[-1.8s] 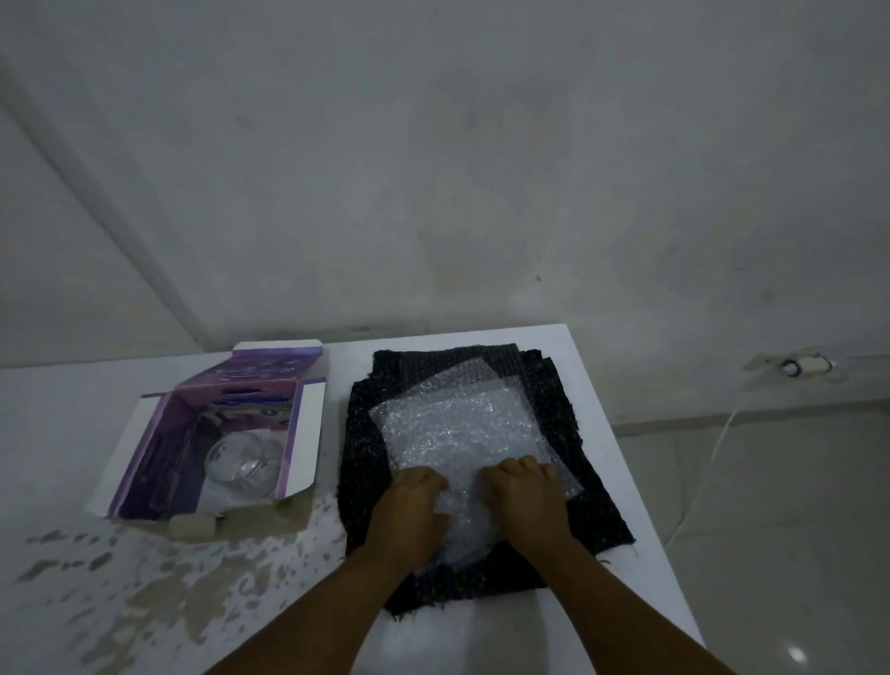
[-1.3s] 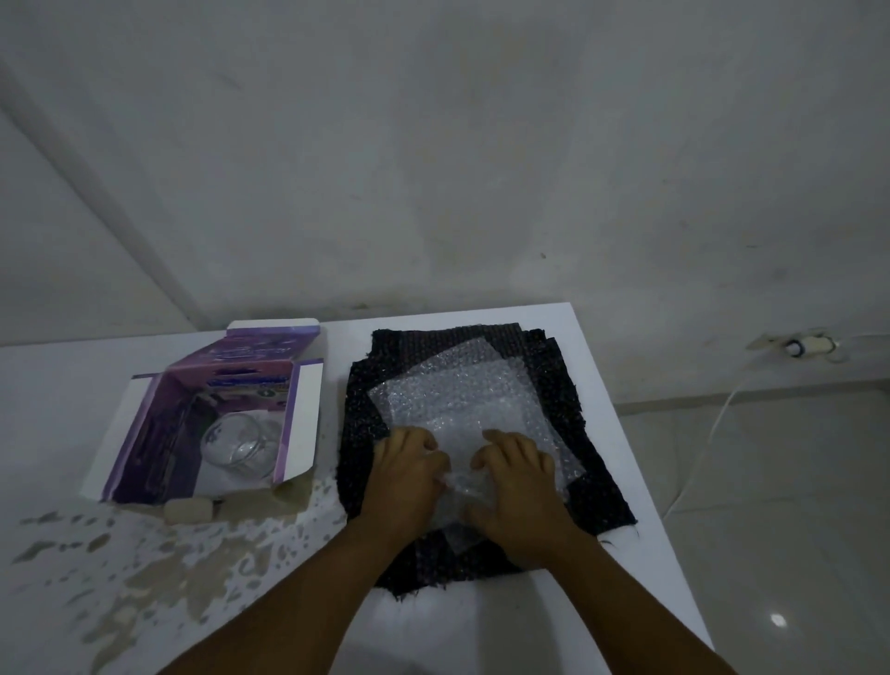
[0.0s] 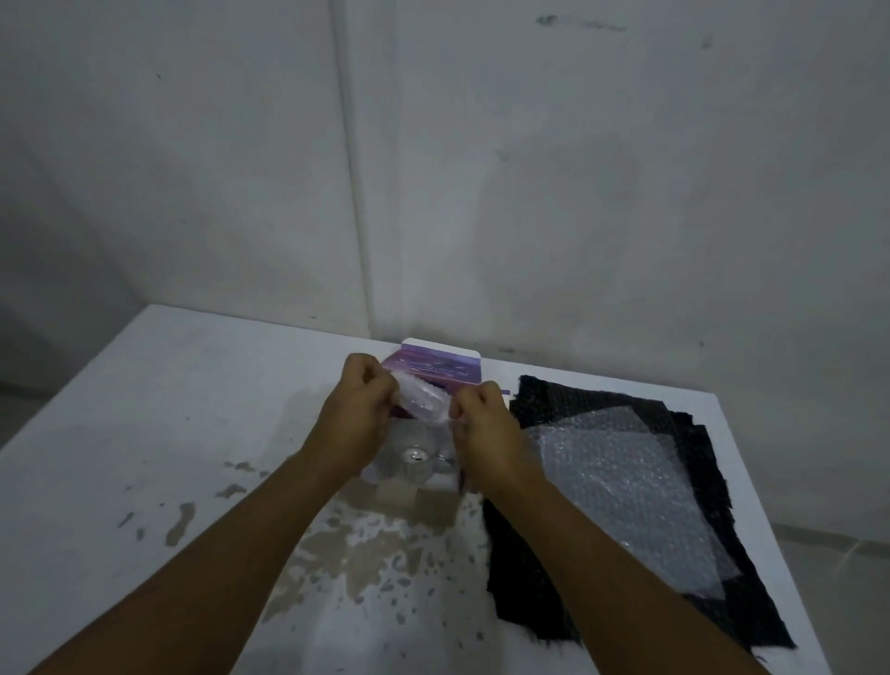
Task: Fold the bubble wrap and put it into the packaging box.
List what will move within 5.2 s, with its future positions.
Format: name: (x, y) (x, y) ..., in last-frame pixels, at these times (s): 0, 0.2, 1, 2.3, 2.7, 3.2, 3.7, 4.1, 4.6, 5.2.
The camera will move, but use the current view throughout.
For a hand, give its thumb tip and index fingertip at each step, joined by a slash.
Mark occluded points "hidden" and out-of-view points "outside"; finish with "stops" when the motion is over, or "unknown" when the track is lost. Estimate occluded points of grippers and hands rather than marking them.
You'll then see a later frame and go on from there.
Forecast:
clear bubble wrap sheet: (420, 397) (419, 397) (435, 417) stops
clear bubble wrap sheet: (633, 501) (633, 501) (633, 501) (631, 507) (598, 468) (414, 420) (376, 436) (399, 423) (395, 441) (395, 441)
clear bubble wrap sheet: (616, 418) (616, 418) (616, 418) (616, 418) (616, 418) (616, 418) (616, 418) (616, 418) (601, 510) (592, 503)
left hand: (395, 392)/(394, 388) (425, 392)/(418, 377) (420, 419)/(423, 401) (603, 508)/(621, 481) (557, 486)/(588, 426) (393, 451)/(398, 434) (404, 485)/(391, 495) (414, 443)/(407, 441) (593, 461)/(593, 459) (615, 531)/(605, 475)
right hand: (463, 423)/(454, 416) (446, 427)/(443, 409) (455, 416)/(450, 400) (654, 517)/(650, 507) (646, 473)/(634, 461) (443, 406)/(427, 401) (399, 423)/(387, 419) (412, 392)/(397, 386) (620, 458)/(615, 446) (625, 529)/(614, 469)

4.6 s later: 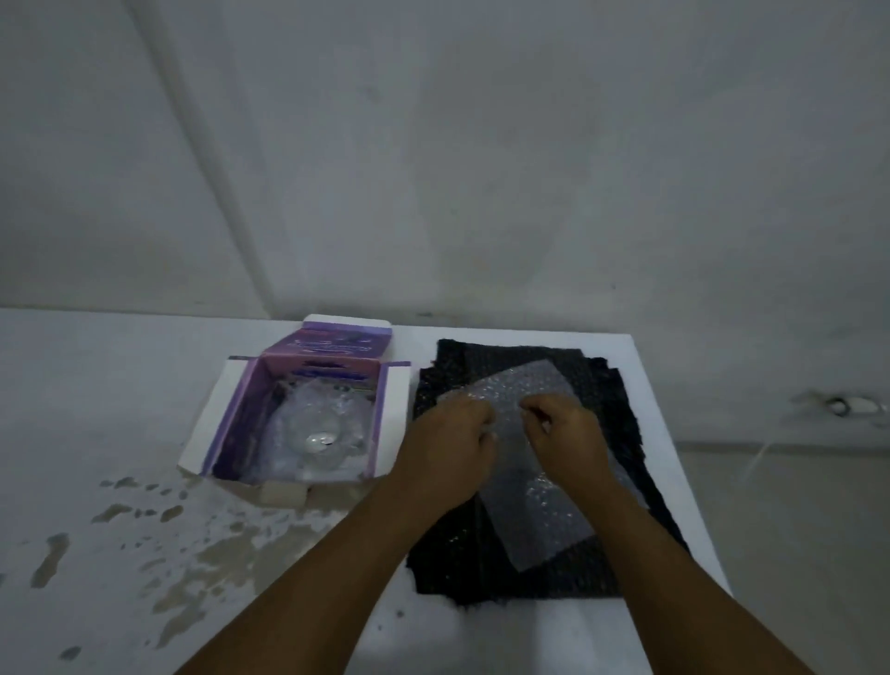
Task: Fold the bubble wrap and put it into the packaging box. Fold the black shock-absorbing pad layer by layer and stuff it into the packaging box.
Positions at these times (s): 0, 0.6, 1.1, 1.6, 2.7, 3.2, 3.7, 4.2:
clear bubble wrap sheet: (521, 466) (525, 455) (528, 439) (395, 424) (331, 439) (349, 451) (285, 458) (285, 458)
dark grey-black cushioning pad: (508, 356) (508, 356) (508, 356) (508, 356) (508, 356) (508, 356) (527, 455) (522, 455)
left hand: (490, 428)/(491, 425) (531, 487)/(520, 432) (508, 447)/(524, 425) (310, 371)/(359, 355) (274, 448)/(274, 443) (326, 417)/(348, 414) (522, 475)/(521, 447) (526, 492)/(528, 426)
right hand: (527, 417)/(522, 405) (542, 482)/(531, 425) (563, 456)/(557, 434) (430, 393)/(413, 382) (353, 456)/(338, 462) (396, 424)/(380, 413) (549, 469)/(550, 431) (547, 492)/(545, 424)

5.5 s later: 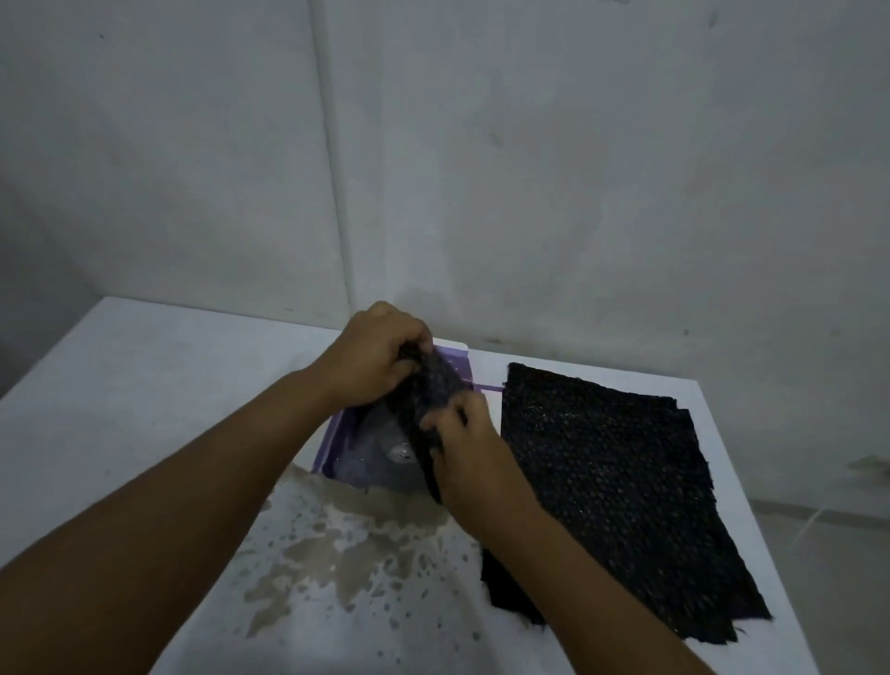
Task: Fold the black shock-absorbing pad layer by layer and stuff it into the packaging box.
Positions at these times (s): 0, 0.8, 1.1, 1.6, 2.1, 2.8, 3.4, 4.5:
dark grey-black cushioning pad: (424, 404) (458, 424) (441, 422) (451, 428) (441, 440) (440, 462) stops
black cushioning pad: (612, 494) (612, 494) (612, 494) (612, 494) (612, 494) (612, 492) (607, 499) (471, 430)
left hand: (408, 365)/(425, 353) (449, 439)/(440, 451) (420, 402)/(439, 396) (445, 432)/(452, 439) (453, 411)/(459, 415) (578, 551)/(575, 474) (565, 537)/(565, 485) (422, 404)/(420, 370)
right hand: (436, 450)/(430, 431) (389, 471)/(415, 489) (439, 464)/(448, 457) (411, 471)/(423, 475) (408, 480)/(424, 490) (612, 543)/(620, 472) (613, 554)/(611, 492) (515, 421)/(517, 379)

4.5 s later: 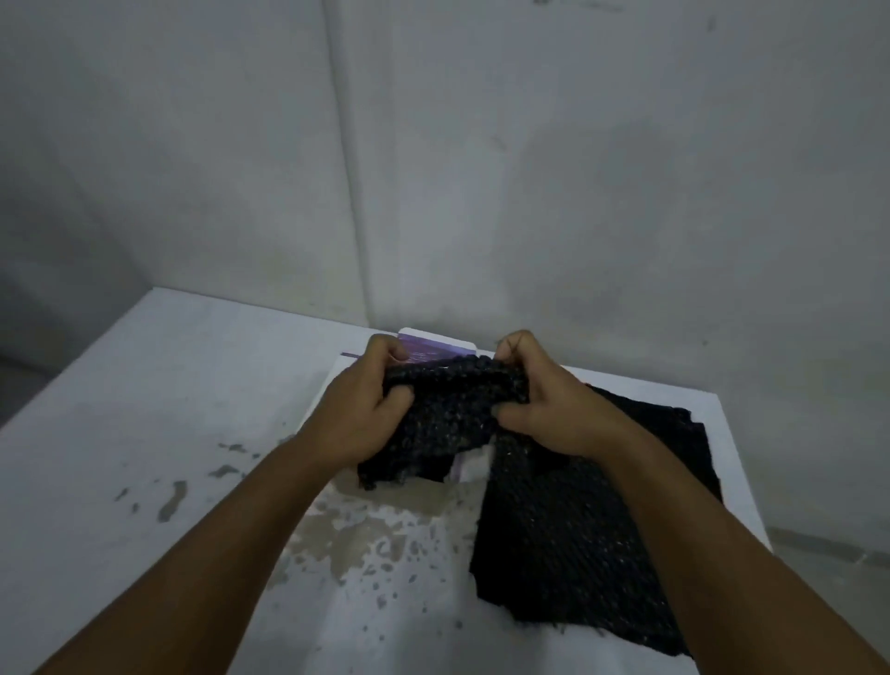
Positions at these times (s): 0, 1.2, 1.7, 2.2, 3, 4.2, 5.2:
black cushioning pad: (445, 411) (395, 403) (391, 398) (375, 413) (375, 413) hidden hidden
black cushioning pad: (584, 522) (584, 522) (584, 522) (600, 490) (606, 525) (492, 400) (401, 416)
left hand: (407, 387)/(408, 356) (393, 443)/(391, 410) (388, 436)/(388, 423) (557, 476)/(572, 466) (566, 536)/(578, 482) (403, 382)/(426, 333) (368, 460)/(364, 468)
right hand: (496, 410)/(498, 368) (433, 430)/(435, 426) (439, 418)/(440, 431) (591, 481)/(586, 468) (607, 552)/(616, 549) (541, 399)/(529, 354) (440, 459)/(412, 455)

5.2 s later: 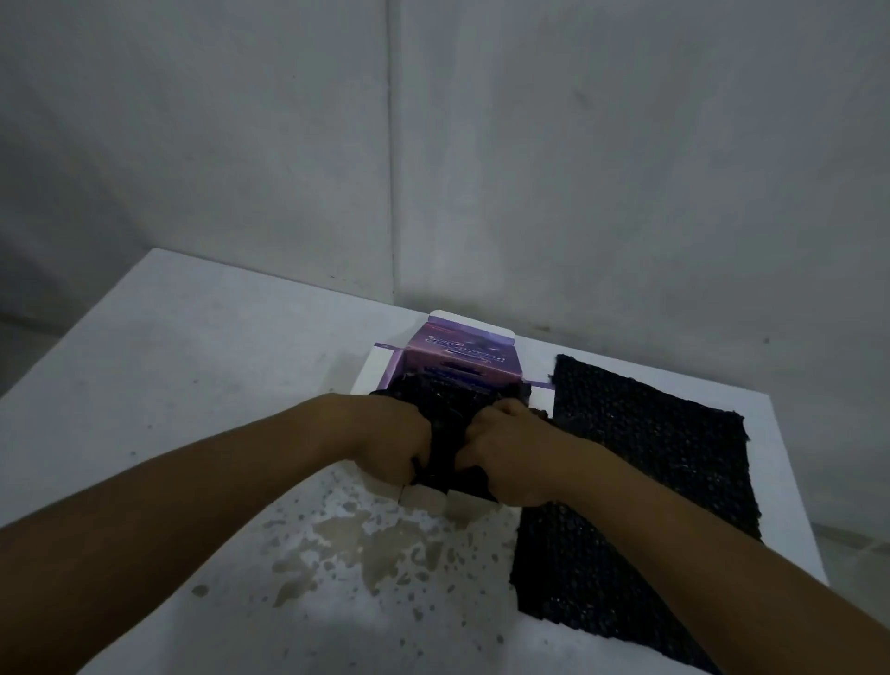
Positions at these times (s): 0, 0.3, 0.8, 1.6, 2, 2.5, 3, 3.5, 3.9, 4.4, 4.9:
black cushioning pad: (448, 425) (451, 424) (446, 429) (429, 424) (429, 424) (429, 424) hidden hidden hidden hidden hidden
black cushioning pad: (647, 473) (647, 473) (647, 473) (673, 518) (671, 514) (708, 536) (636, 531) (457, 423) (445, 418) (444, 430) (452, 424)
left hand: (409, 471)/(402, 478) (390, 428)/(404, 417) (413, 438)/(422, 414) (619, 513)/(630, 501) (622, 544)/(626, 473) (641, 524)/(644, 519) (542, 417)/(570, 401) (442, 420)/(443, 361) (438, 434)/(448, 382) (443, 410)/(452, 383) (405, 452)/(418, 437)
right hand: (490, 474)/(456, 464) (502, 425)/(501, 435) (469, 453)/(480, 442) (669, 533)/(664, 524) (658, 547)/(669, 478) (717, 552)/(716, 544) (669, 496)/(670, 428) (487, 418)/(501, 427) (463, 443)/(474, 383) (464, 419)/(457, 385) (489, 452)/(485, 466)

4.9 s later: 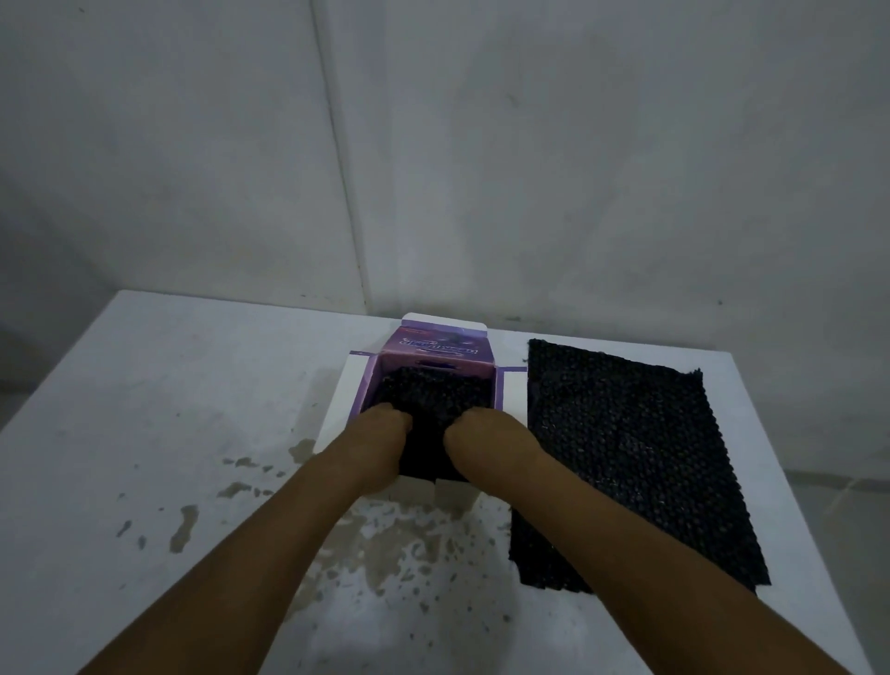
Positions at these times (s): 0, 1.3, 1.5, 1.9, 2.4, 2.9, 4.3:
black cushioning pad: (633, 466) (630, 467) (643, 478) (666, 482) (458, 411) (423, 434) (427, 415)
left hand: (391, 451)/(402, 436) (598, 493)/(601, 433) (604, 475)/(611, 469) (606, 452)/(630, 424) (380, 367)/(376, 359) (390, 455)/(405, 421) (361, 440)/(372, 427)
right hand: (471, 440)/(469, 453) (640, 492)/(639, 486) (650, 508)/(648, 465) (688, 480)/(668, 451) (516, 386)/(524, 367) (436, 458)/(452, 426) (477, 431)/(474, 440)

